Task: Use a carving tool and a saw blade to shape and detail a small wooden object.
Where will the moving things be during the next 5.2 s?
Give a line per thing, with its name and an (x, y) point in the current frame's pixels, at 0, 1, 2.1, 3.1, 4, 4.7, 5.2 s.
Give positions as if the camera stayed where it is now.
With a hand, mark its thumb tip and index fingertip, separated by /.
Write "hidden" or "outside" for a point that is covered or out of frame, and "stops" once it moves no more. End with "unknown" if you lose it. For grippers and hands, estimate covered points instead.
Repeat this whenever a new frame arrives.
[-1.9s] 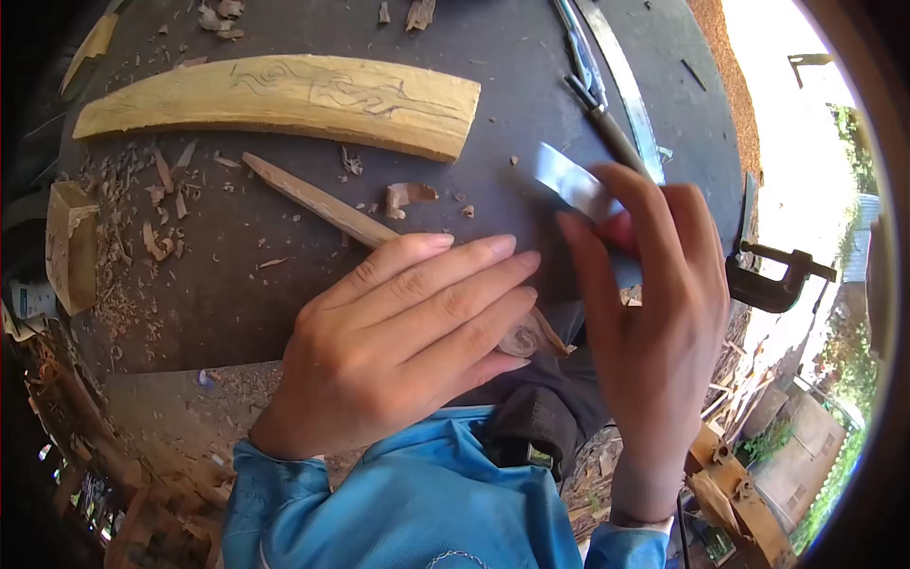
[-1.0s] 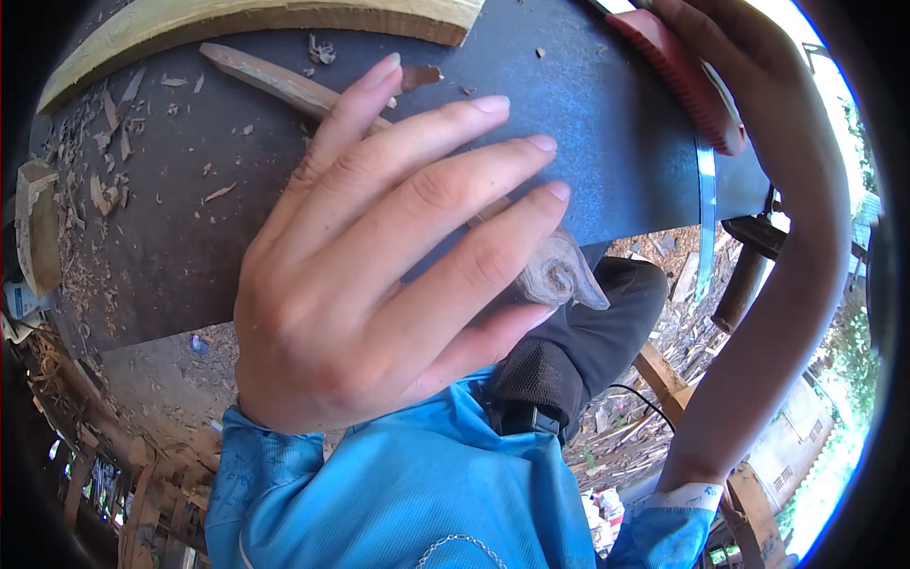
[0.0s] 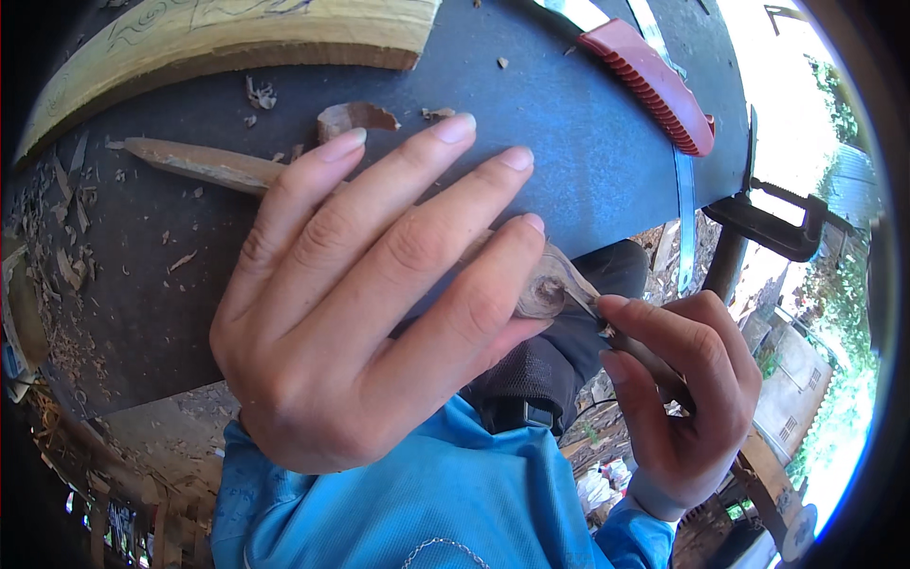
small carving chisel: (634, 350) (587, 331) (576, 313) (565, 309) (609, 313) (627, 316) (657, 300)
tapered wooden carving with spiral: (377, 206) (402, 227) (344, 179) (348, 186) (441, 200) (581, 166) (533, 130)
left hand: (538, 328)/(531, 231) (521, 337)/(508, 233) (519, 330)/(540, 241) (517, 330)/(531, 243) (517, 343)/(549, 238) (525, 329)/(537, 178) (537, 286)/(510, 114)
right hand: (610, 364)/(631, 308) (593, 360)/(594, 307) (631, 348)/(622, 305) (610, 336)/(592, 295) (579, 321)/(613, 325) (581, 327)/(613, 313) (656, 315)/(653, 258)

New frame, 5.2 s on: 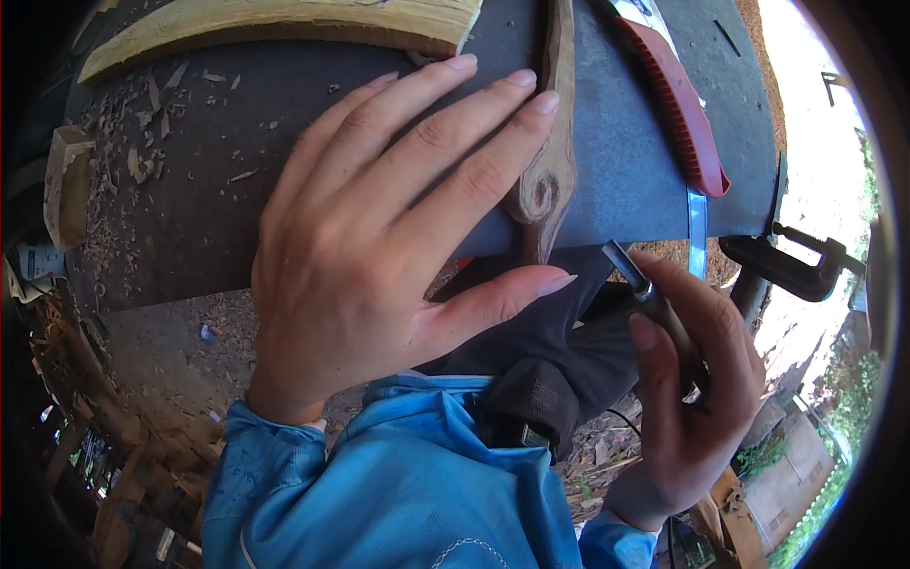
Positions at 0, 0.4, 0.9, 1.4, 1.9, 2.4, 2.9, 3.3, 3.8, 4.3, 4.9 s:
small carving chisel: (660, 310) (643, 255) (636, 240) (623, 237) (629, 238) (608, 224) (607, 224) (666, 258) (651, 253) (651, 269) (625, 254)
tapered wooden carving with spiral: (556, 131) (568, 122) (590, 117) (586, 106) (588, 107) (590, 108) (592, 109) (600, 113) (579, 127) (574, 128) (590, 120)
left hand: (546, 275)/(536, 114) (555, 279)/(548, 123) (528, 246)/(536, 128) (551, 228)/(558, 135) unknown
right hand: (659, 327)/(661, 270) (673, 306)/(659, 210) (691, 293)/(645, 207) (682, 284)/(631, 199) (694, 280)/(644, 207) (649, 264)/(636, 219) (643, 278)/(638, 215) (650, 304)/(629, 234) (647, 288)/(644, 221) (676, 307)/(668, 212) (667, 310)/(661, 230)

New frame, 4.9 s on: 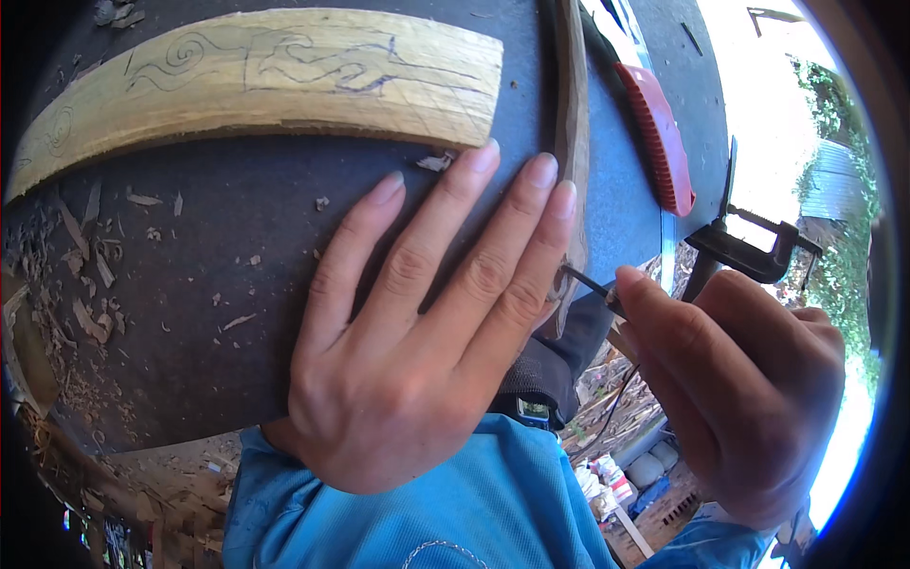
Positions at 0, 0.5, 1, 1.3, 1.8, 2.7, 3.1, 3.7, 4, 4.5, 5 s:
small carving chisel: (619, 303) (646, 269) (661, 274) (646, 287) (636, 282) (644, 268) (653, 274) (570, 297) (574, 291) (508, 276) (512, 290)
tapered wooden carving with spiral: (574, 171) (566, 172) (569, 172) (570, 172) (570, 171) (558, 175) (536, 192) (508, 221) (521, 225) (511, 213) (504, 243)
left hand: (543, 289)/(545, 208) (501, 274)/(519, 197) (532, 282)/(541, 198) (527, 278)/(537, 197) (526, 272)/(540, 204) (505, 307)/(491, 202) (453, 316)/(516, 226) (449, 308)/(428, 233) (469, 302)/(448, 245) (476, 301)/(439, 254) (491, 320)/(460, 260)
right hand: (655, 341)/(651, 286) (654, 288)/(649, 232) (686, 282)/(659, 236) (695, 289)/(666, 242) (693, 298)/(658, 251) (654, 299)/(642, 245) (659, 305)/(658, 248) (626, 311)/(575, 263) (632, 315)/(586, 249) (570, 302)/(568, 272) (560, 310)/(584, 281)

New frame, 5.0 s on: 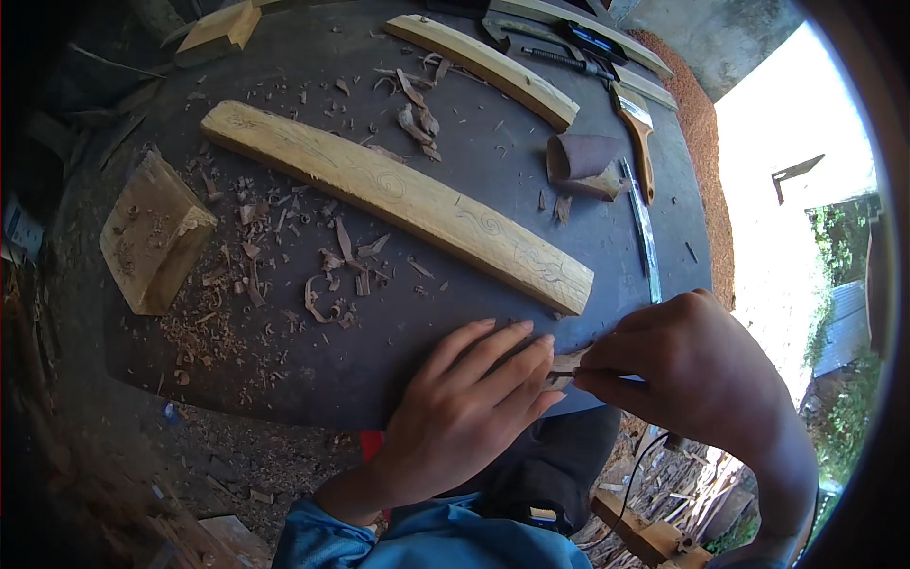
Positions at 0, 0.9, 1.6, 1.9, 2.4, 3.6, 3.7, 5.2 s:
small carving chisel: (580, 374) (598, 377) (599, 339) (642, 326) (640, 353) (642, 401) (640, 402) (651, 372)
tapered wooden carving with spiral: (572, 363) (575, 357) (576, 362) (570, 354) (519, 332) (572, 365) (572, 364) (618, 361)
left hand: (560, 399)/(552, 364) (540, 388)/(549, 346) (545, 392)/(546, 351) (533, 381)/(550, 343) (537, 323)/(491, 206) (581, 377)/(607, 346) (582, 379)/(608, 347) (593, 390)/(619, 355)
right hand: (601, 383)/(612, 372) (615, 390)/(615, 362) (615, 343)/(626, 328) (634, 377)/(644, 328) (595, 416)/(626, 378) (650, 417)/(655, 392) (651, 417)/(656, 393) (667, 382)/(658, 363)

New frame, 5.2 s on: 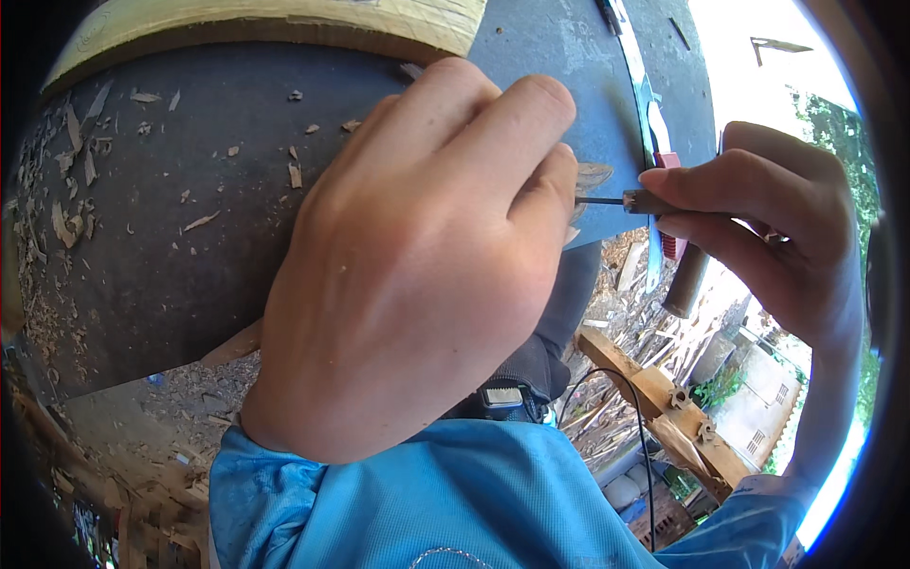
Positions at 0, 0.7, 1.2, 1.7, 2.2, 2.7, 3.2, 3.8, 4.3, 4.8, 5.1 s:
small carving chisel: (648, 202) (641, 211) (638, 215) (632, 216) (639, 225) (649, 229) (638, 229) (631, 226) (663, 230) (643, 233) (637, 234)
tapered wooden carving with spiral: (583, 178) (570, 194) (551, 200) (552, 202) (575, 188) (593, 188) (583, 182) (575, 184) (587, 183) (582, 184) (576, 179)
left hand: (541, 233)/(582, 165) (520, 245)/(580, 154) (520, 243)/(584, 151) (519, 246)/(584, 156) (516, 248)/(578, 162) (523, 254)/(584, 156) (506, 256)/(575, 159) (503, 254)/(569, 160) (503, 253)/(573, 158) (508, 254)/(572, 159) (511, 258)/(577, 161)
right hand: (677, 223)/(661, 186) (673, 245)/(662, 194) (663, 238)/(656, 197) (663, 241)/(652, 192) (680, 263)/(654, 208) (680, 245)/(663, 197) (671, 263)/(655, 200) (647, 261)/(645, 193) (679, 246)/(676, 202) (676, 265)/(654, 201) (664, 257)/(659, 202)

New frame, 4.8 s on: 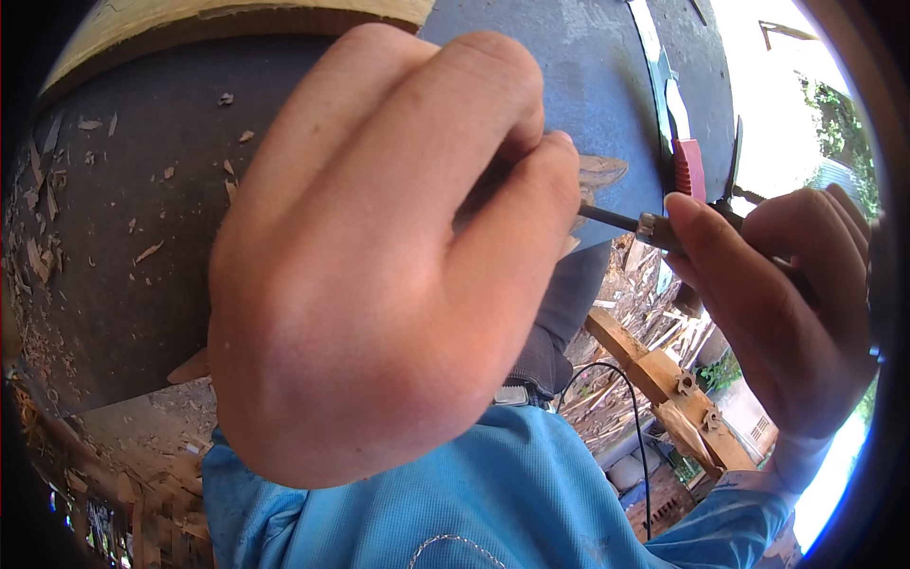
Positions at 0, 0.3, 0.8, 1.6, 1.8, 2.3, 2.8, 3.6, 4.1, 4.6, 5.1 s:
small carving chisel: (660, 233) (652, 233) (663, 238) (657, 251) (654, 237) (663, 267) (665, 276) (637, 275) (656, 299) (620, 279) (607, 295)
tapered wooden carving with spiral: (590, 176) (583, 170) (605, 171) (612, 184) (591, 174) (591, 176) (614, 186) (584, 186) (588, 193) (574, 196) (581, 193)
left hand: (502, 257)/(578, 146) (506, 261)/(585, 149) (506, 253)/(590, 148) (515, 260)/(600, 157) (491, 259)/(577, 145) (507, 267)/(577, 145) (526, 259)/(594, 162) (511, 282)/(573, 161) (497, 262)/(576, 159) (504, 277)/(553, 162) (540, 259)/(563, 156)
right hand: (694, 269)/(675, 200) (681, 259)/(680, 199) (679, 268)/(682, 209) (665, 288)/(683, 227) (662, 262)/(672, 205) (701, 286)/(686, 197) (700, 290)/(679, 216) (640, 306)/(656, 234) (643, 332)/(665, 247) (627, 330)/(634, 243) (604, 329)/(629, 261)

